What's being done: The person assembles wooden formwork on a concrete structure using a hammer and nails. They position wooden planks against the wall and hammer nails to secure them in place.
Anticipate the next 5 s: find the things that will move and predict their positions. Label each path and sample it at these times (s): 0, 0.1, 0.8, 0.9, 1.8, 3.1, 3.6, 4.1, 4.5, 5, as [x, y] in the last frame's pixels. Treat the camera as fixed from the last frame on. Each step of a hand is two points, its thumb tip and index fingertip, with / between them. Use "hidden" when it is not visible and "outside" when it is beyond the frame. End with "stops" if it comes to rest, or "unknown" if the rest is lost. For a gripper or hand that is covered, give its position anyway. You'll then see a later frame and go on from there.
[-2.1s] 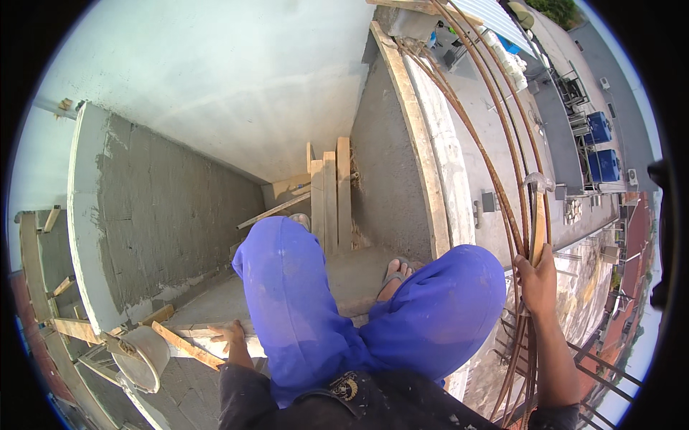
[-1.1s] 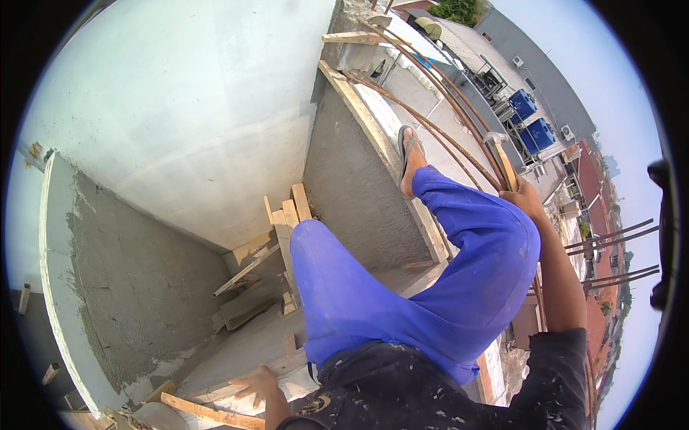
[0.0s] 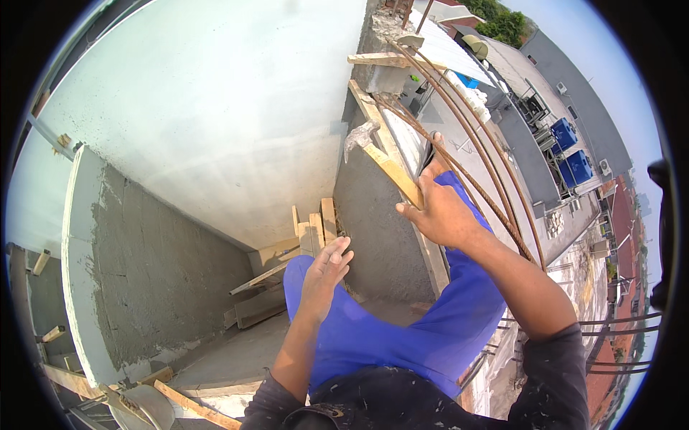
claw hammer with wooden handle: [388, 167] [348, 191] [268, 188] [261, 165] [296, 119] [346, 109] [352, 106] [352, 104] [322, 108] [341, 107]
left hand: [333, 257]/[341, 243] [360, 218]/[373, 216] [269, 187]/[277, 190] [257, 163]/[264, 164] [304, 111]/[312, 112] [348, 108]/[352, 112] [348, 100]/[351, 105] [341, 101]/[344, 103] [327, 103]/[333, 105] [343, 105]/[346, 106]
right hand: [403, 209]/[422, 195] [373, 229]/[386, 219] [425, 232]/[404, 233] [422, 233]/[404, 235] stops

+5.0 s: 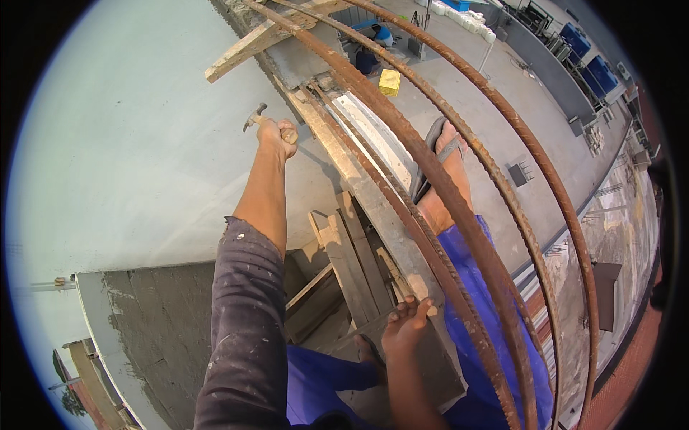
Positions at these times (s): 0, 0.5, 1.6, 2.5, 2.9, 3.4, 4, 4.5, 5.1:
claw hammer with wooden handle: [271, 126] [297, 206] [303, 136] [299, 128] [295, 154] [325, 273] [372, 344] [345, 396] [343, 397]
left hand: [273, 121]/[276, 121] [297, 201]/[302, 205] [300, 140]/[304, 147] [296, 136]/[300, 143] [301, 147]/[303, 151] [335, 278]/[334, 279] [377, 344]/[382, 344] [354, 407]/[355, 388] [351, 399]/[349, 390]
right hand: [431, 299]/[415, 298] [437, 298]/[424, 295] [437, 299]/[419, 300] [438, 302]/[413, 307] [436, 299]/[412, 307] [440, 292]/[421, 295] outside [551, 414]/[566, 412] [538, 429]/[560, 415]

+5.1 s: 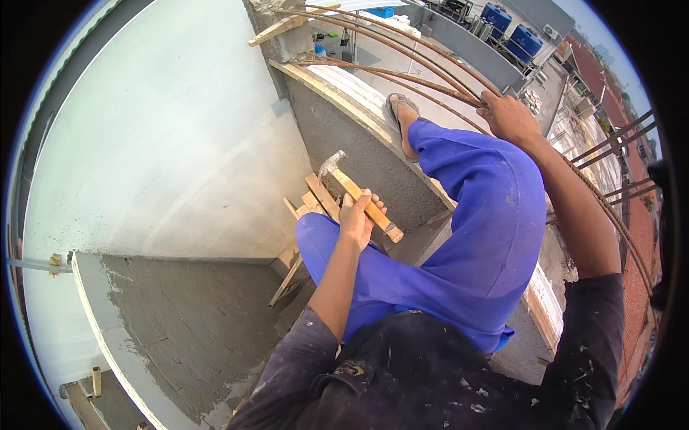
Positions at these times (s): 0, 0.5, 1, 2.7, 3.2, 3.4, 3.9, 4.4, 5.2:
claw hammer with wooden handle: [363, 199] [412, 181] [441, 157] [498, 105] [491, 125] [485, 126] [480, 120] [472, 118] [476, 110]
left hand: [369, 190]/[365, 191] [422, 175]/[413, 167] [448, 146]/[440, 140] [318, 355]/[318, 362] [313, 359]/[310, 364] [309, 354]/[306, 359] [305, 344]/[302, 350] [265, 195]/[268, 201] [431, 105]/[419, 81]
right hand: [481, 110]/[489, 105] [477, 115]/[484, 109] [478, 133]/[486, 107] [523, 126]/[525, 115] [520, 135]/[520, 131] [518, 141]/[514, 132] [510, 134]/[505, 125] [494, 133]/[493, 132] [506, 142]/[501, 136]

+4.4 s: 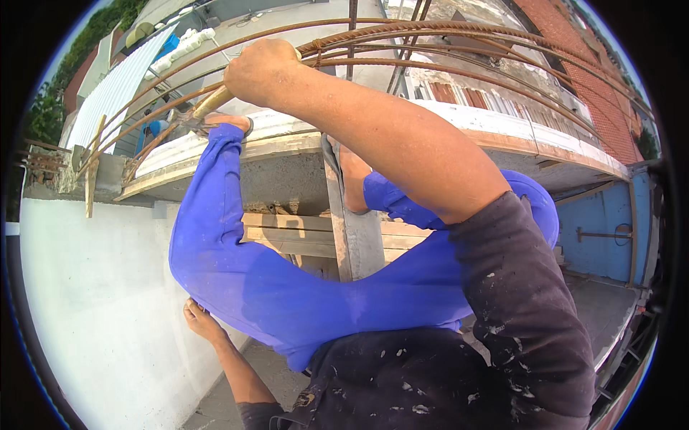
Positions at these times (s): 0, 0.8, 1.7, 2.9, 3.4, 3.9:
claw hammer with wooden handle: [219, 98] [210, 90] [328, 215] [317, 210] [318, 211] [317, 187]
left hand: [194, 300]/[201, 299] [200, 118]/[177, 114] [256, 138]/[268, 159] stops
right hand: [246, 82]/[250, 78] [259, 77]/[255, 75] [320, 217]/[323, 229] [308, 203]/[312, 206] stops

